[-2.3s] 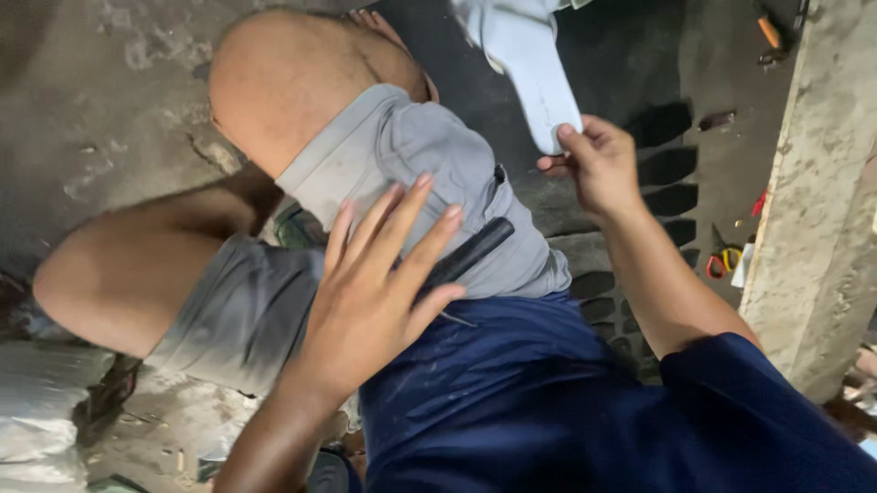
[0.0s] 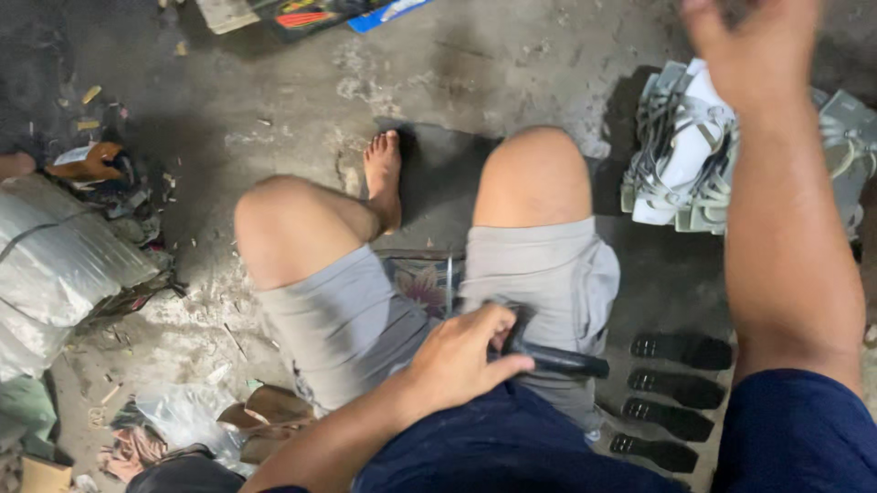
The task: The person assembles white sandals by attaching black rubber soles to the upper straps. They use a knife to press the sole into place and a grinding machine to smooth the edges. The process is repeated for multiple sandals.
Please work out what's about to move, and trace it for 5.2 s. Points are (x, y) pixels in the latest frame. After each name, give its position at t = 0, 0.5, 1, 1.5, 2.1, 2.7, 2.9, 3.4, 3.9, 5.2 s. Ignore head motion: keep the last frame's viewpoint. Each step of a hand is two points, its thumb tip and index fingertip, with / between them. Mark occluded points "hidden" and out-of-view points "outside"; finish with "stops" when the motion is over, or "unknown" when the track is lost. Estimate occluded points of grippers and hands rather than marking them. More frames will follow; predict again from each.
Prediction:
black-handled hammer: (545, 356) (575, 278) (528, 301) (495, 297) (503, 311) (553, 275) (600, 272) (568, 290) (525, 314) hidden
black rubber sole: (655, 452) (655, 452) (655, 452) outside outside outside outside (526, 184) (115, 39) outside
stack of black rubber soles: (676, 389) (676, 389) (676, 389) (676, 389) (861, 232) (874, 199) (853, 194) (334, 435) outside outside
left hand: (529, 364)/(507, 322) (562, 284)/(554, 250) (533, 301)/(527, 268) (506, 301)/(499, 271) (516, 316)/(504, 284) (566, 282)/(557, 243) (584, 276)/(592, 243) (575, 294)/(560, 208) (117, 84)/(100, 72) outside

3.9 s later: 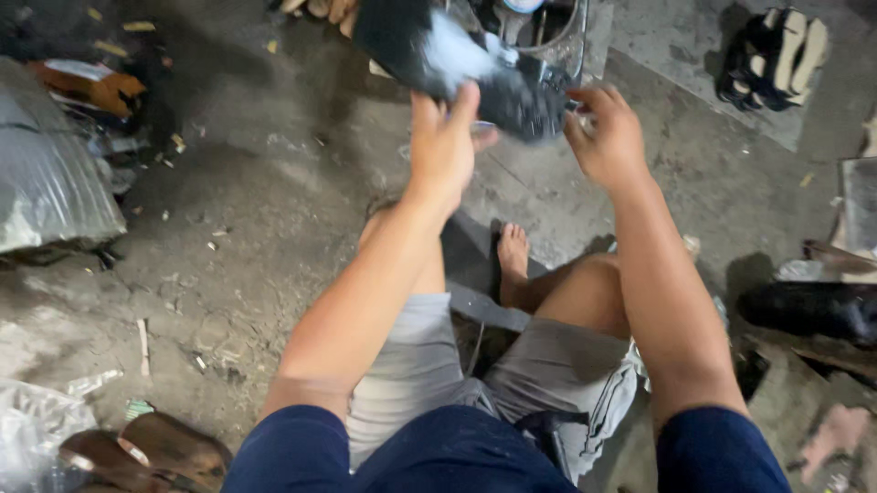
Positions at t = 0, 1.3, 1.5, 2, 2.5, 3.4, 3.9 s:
black rubber sole: (463, 68) (618, 13) (548, 21) (555, 13) outside outside (563, 28)
stack of black rubber soles: (459, 75) outside stops
left hand: (468, 92)/(448, 71) (544, 116)/(517, 124) (553, 60)/(545, 83) (533, 27)/(523, 11) (479, 12)/outside (493, 56)/(493, 25) (514, 78)/(511, 50)
right hand: (565, 118)/(570, 89) (616, 59)/(635, 41) (575, 92)/(603, 42) (594, 71)/(580, 68) (560, 31)/(578, 14) (546, 55)/(556, 33) (592, 74)/(605, 38)

